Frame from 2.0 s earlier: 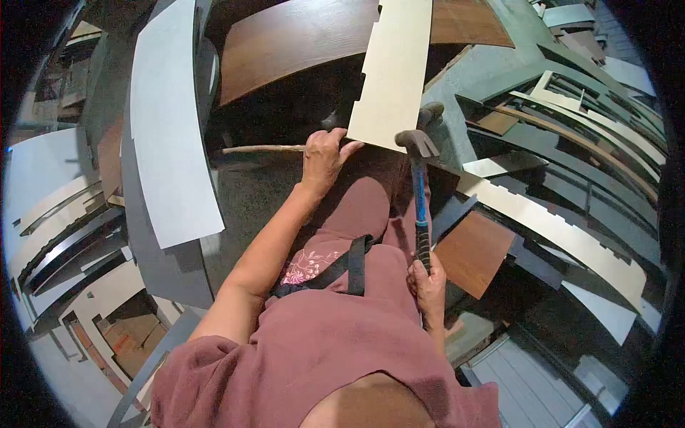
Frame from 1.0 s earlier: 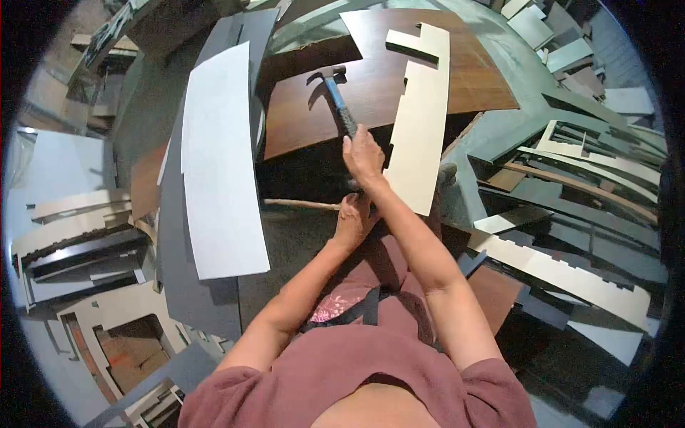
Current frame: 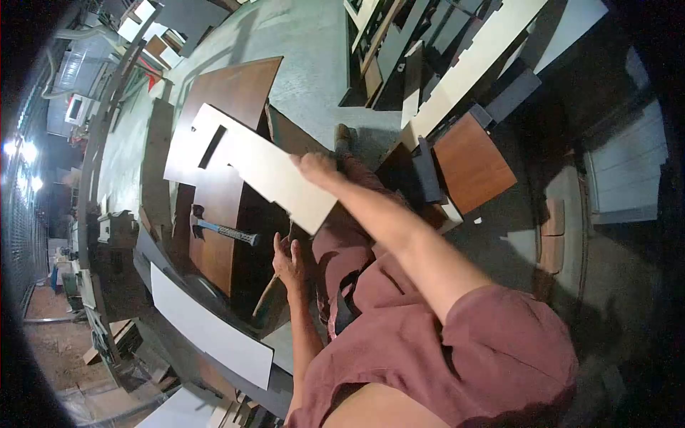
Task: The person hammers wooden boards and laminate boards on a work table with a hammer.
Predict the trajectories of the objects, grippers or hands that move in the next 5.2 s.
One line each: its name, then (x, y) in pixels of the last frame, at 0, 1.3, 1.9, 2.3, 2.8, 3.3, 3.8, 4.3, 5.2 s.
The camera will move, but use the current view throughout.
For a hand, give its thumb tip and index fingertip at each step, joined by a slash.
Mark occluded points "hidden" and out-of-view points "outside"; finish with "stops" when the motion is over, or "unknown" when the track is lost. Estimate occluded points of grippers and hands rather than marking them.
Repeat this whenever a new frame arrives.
cream notched board: (262, 166) (405, 147) (391, 127) (393, 129) (392, 146) stops
white laminate board: (209, 330) (209, 330) (209, 330) (209, 330) (209, 330) (209, 330) (209, 322) (204, 324) (205, 297)
left hand: (294, 240)/(276, 234) (298, 239)/(279, 234) (292, 237)/(275, 235) (292, 236)/(275, 235) (291, 239)/(274, 238) (256, 284)/(206, 274) (235, 345)/(217, 358) (226, 349)/(212, 364) (210, 341)/(223, 329)
right hand: (291, 156)/(306, 167) (450, 111)/(459, 108) (421, 95)/(433, 90) (434, 102)/(438, 96) (425, 129)/(425, 113) (324, 215)/(327, 208) (261, 313)/(262, 313) (239, 350)/(253, 347) (243, 290)/(237, 286)

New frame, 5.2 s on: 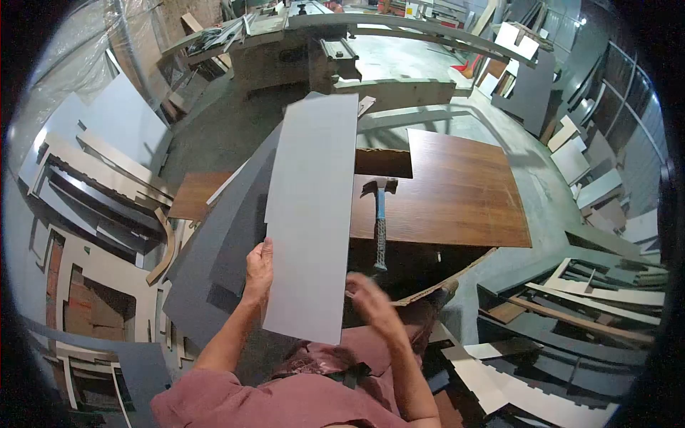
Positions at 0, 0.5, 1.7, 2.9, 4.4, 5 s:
claw hammer with blue and black handle: (380, 221) (381, 217) (498, 283) (426, 212) (454, 262) (411, 258)
white laminate board: (310, 214) (330, 222) (413, 267) (409, 269) (421, 254) (426, 251)
left hand: (268, 237)/(282, 249) (281, 243)/(292, 256) (385, 278)/(376, 287) (397, 278)/(378, 256) (404, 277)/(389, 259) (403, 277)/(390, 262)
right hand: (354, 295)/(350, 279) (373, 255)/(386, 249) (467, 321)/(466, 324) (420, 246)/(419, 248) (441, 293)/(442, 294) (402, 292)/(402, 294)

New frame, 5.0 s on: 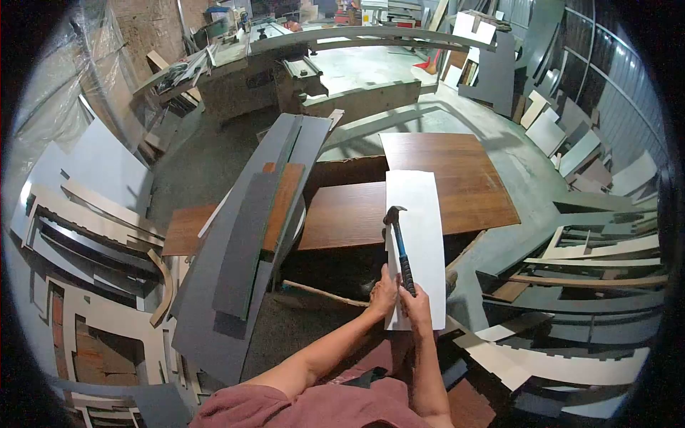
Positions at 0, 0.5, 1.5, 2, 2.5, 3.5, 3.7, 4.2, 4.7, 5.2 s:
claw hammer with blue and black handle: (402, 255) (436, 286) (440, 358) (410, 354) (365, 249) (342, 232) stops
white laminate board: (417, 246) (414, 250) (420, 254) (418, 254) (411, 249) (422, 254) (449, 261) (569, 271) (584, 363) (524, 350)
left hand: (399, 274)/(384, 263) (403, 277)/(383, 259) (405, 332)/(410, 305) (383, 318)/(383, 314) (386, 319)/(384, 318) (392, 313)/(390, 328) (396, 301)/(404, 311) (506, 301)/(498, 286) (531, 343)/(524, 338) (446, 336)/(452, 311)
right hand: (401, 288)/(401, 290) (424, 329)/(422, 328) (425, 398)/(432, 392) (409, 396)/(416, 387) (373, 291)/(384, 280) (445, 274)/(442, 286) (455, 289)/(448, 298) (542, 353)/(536, 344) unknown

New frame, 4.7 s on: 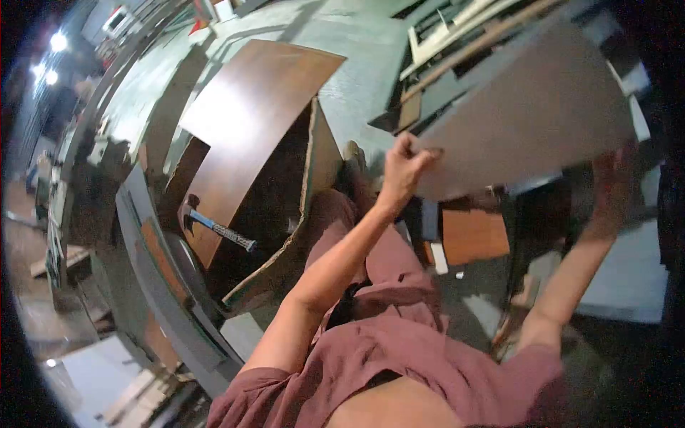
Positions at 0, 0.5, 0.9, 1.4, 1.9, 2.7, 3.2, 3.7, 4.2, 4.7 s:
white laminate board: (530, 118) (452, 154) (447, 138) (426, 158) (421, 161) stops
dark grey narrow notched board: (182, 300) (182, 300) (182, 300) (182, 300) (182, 300) (175, 303) (237, 233) (259, 103) (141, 48) (211, 158)
left hand: (435, 151)/(422, 152) (368, 209)/(352, 185) (335, 256)/(311, 241) (329, 260)/(304, 246) (190, 313)/(159, 316) (191, 329)/(159, 331) (204, 310)/(175, 288) (197, 178)/(160, 174) (130, 188)/(151, 179) (193, 285)/(201, 283)
right hand: (603, 145)/(614, 132) (500, 115)/(500, 129) (494, 131)/(494, 140) (443, 171)/(452, 162) (451, 167)/(456, 160) (258, 227)/(243, 208) (375, 170)/(331, 129) (332, 201)/(348, 203) (192, 226)/(192, 203) (232, 256)/(230, 242)

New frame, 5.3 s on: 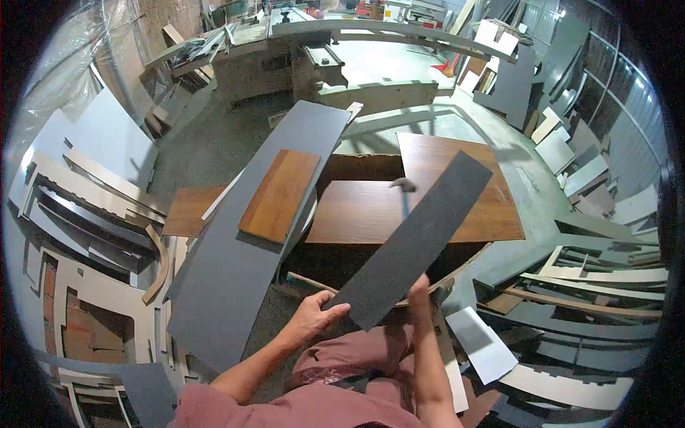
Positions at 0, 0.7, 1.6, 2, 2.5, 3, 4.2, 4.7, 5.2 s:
claw hammer with blue and black handle: (406, 209) (506, 263) (431, 223) (465, 260) (437, 302) (412, 328) (363, 231) (344, 218) (344, 228)
dark grey narrow notched board: (412, 244) (398, 259) (396, 256) (396, 259) (390, 269) (394, 267) (409, 252) (412, 248) (496, 253)
left hand: (347, 305)/(341, 306) (358, 296)/(348, 302) (350, 288)/(342, 304) (350, 296)/(336, 305) (330, 331)/(314, 318) (345, 318)/(337, 310) (346, 325)/(332, 305) (338, 338)/(326, 322) (380, 342)/(376, 329)
right hand: (410, 272)/(408, 265) (478, 307)/(479, 305) (428, 259)/(428, 265) (439, 308)/(438, 303) (415, 341)/(415, 343) (398, 365)/(402, 361) (365, 269)/(378, 255) (344, 254)/(359, 235) (428, 329)/(430, 316)

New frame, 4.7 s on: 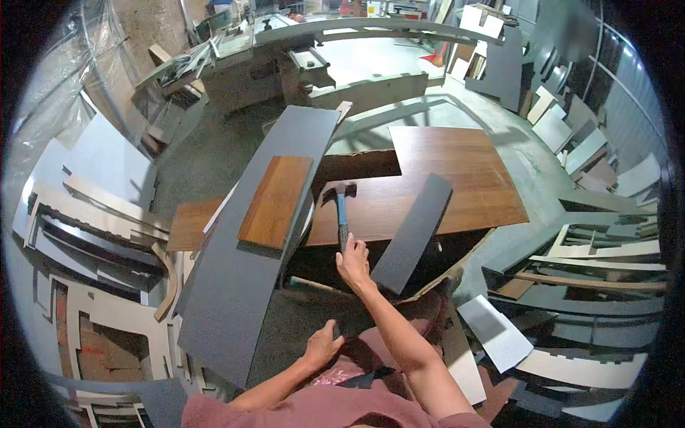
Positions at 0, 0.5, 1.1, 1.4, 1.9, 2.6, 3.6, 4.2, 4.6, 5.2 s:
cream notched board: (461, 358) (461, 358) (461, 358) (461, 358) (461, 358) (437, 365) (497, 338) (488, 348) (479, 347) (479, 347)
dark grey narrow notched board: (409, 241) (501, 239) (575, 356) (521, 350) (517, 335) (523, 325) hidden hidden hidden hidden
small brown wood-grain board: (274, 201) (274, 201) (274, 201) (274, 201) (274, 201) (274, 201) (274, 201) (274, 201) (280, 194) (309, 212)
left hand: (345, 338)/(332, 323) (385, 339)/(380, 326) (436, 342)/(438, 324) (421, 353)/(426, 335) (412, 347)/(418, 329) (429, 343)/(434, 322) (419, 340)/(416, 320) (306, 254)/(277, 225) (292, 220)/(256, 199) (312, 240)/(279, 216)
right hand: (343, 253)/(357, 233) (433, 322)/(435, 308) (541, 394)/(546, 393) (514, 383)/(521, 377) (516, 344)/(516, 342) (402, 421)/(413, 419) (523, 355)/(535, 352) (522, 354)/(537, 351) (509, 319)/(525, 310) (306, 239)/(309, 241)

